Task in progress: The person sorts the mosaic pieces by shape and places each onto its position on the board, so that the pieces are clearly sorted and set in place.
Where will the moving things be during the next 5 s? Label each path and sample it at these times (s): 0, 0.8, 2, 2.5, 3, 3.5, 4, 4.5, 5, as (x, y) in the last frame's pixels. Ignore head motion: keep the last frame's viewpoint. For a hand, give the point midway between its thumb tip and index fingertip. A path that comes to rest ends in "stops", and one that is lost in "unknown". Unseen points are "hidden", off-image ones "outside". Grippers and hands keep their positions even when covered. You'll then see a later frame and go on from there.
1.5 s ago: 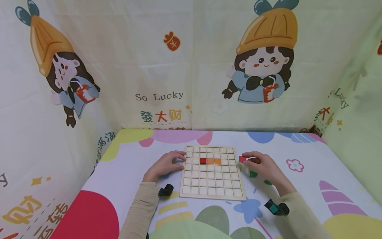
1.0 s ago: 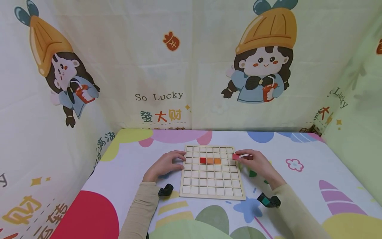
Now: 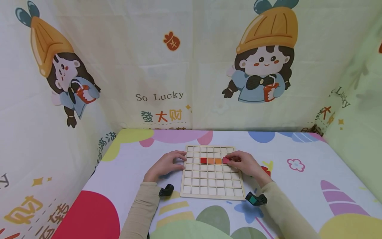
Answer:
right hand: (227, 161) (227, 162) (226, 162) (229, 160) (250, 159) (266, 165) (268, 169) (267, 169) (269, 176)

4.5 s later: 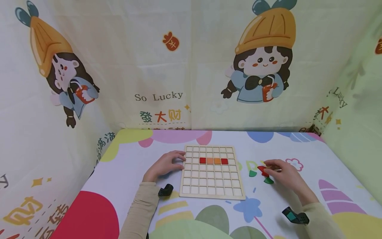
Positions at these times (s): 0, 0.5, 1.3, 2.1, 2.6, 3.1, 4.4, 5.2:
green quarter-circle tile: (269, 181) (269, 181) (257, 170) (256, 173) (249, 164) (232, 159) (204, 164) (203, 167)
red quarter-circle tile: (265, 174) (264, 174) (257, 164) stops
red quarter-circle tile: (261, 169) (261, 169) (259, 159) stops
right hand: (265, 169) (268, 175) (259, 173) (256, 175) (250, 167) (233, 161) (204, 166) (203, 169)

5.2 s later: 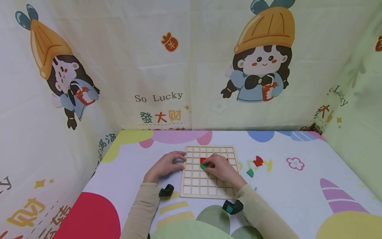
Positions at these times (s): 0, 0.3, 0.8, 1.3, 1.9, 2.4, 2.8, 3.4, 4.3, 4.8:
right hand: (203, 169) (204, 169) (204, 168) (217, 163) (250, 163) (255, 169) (252, 175) (253, 175) (252, 174) (250, 174)

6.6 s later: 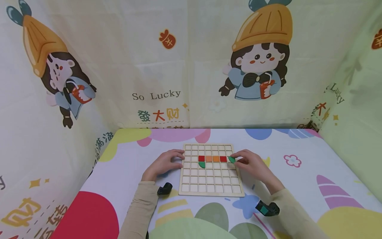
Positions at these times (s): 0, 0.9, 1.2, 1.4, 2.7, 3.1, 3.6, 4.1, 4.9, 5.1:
green quarter-circle tile: (232, 159) (220, 156) (217, 156) (216, 158) (210, 165) stops
right hand: (233, 162) (220, 158) (218, 159) (217, 160) (210, 167) (210, 166) (211, 166) (211, 165) (234, 160) (244, 158)

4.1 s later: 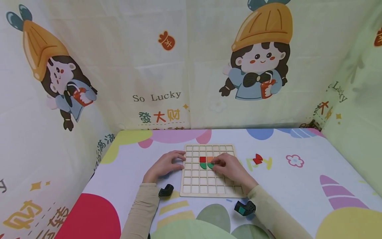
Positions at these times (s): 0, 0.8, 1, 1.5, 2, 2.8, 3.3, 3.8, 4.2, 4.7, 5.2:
red quarter-circle tile: (257, 161) (257, 161) (256, 161) (256, 161) (256, 161) (256, 161) (254, 162) (252, 163) stops
right hand: (212, 166) (235, 161) (245, 159) (259, 160) (260, 164) (259, 165) (255, 165) (253, 165) (253, 168) stops

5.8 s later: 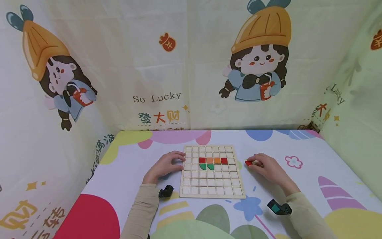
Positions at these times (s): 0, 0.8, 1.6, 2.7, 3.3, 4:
red quarter-circle tile: (248, 163) (235, 162) (224, 163) (218, 166) stops
right hand: (249, 166) (237, 165) (224, 165) (219, 168) stops

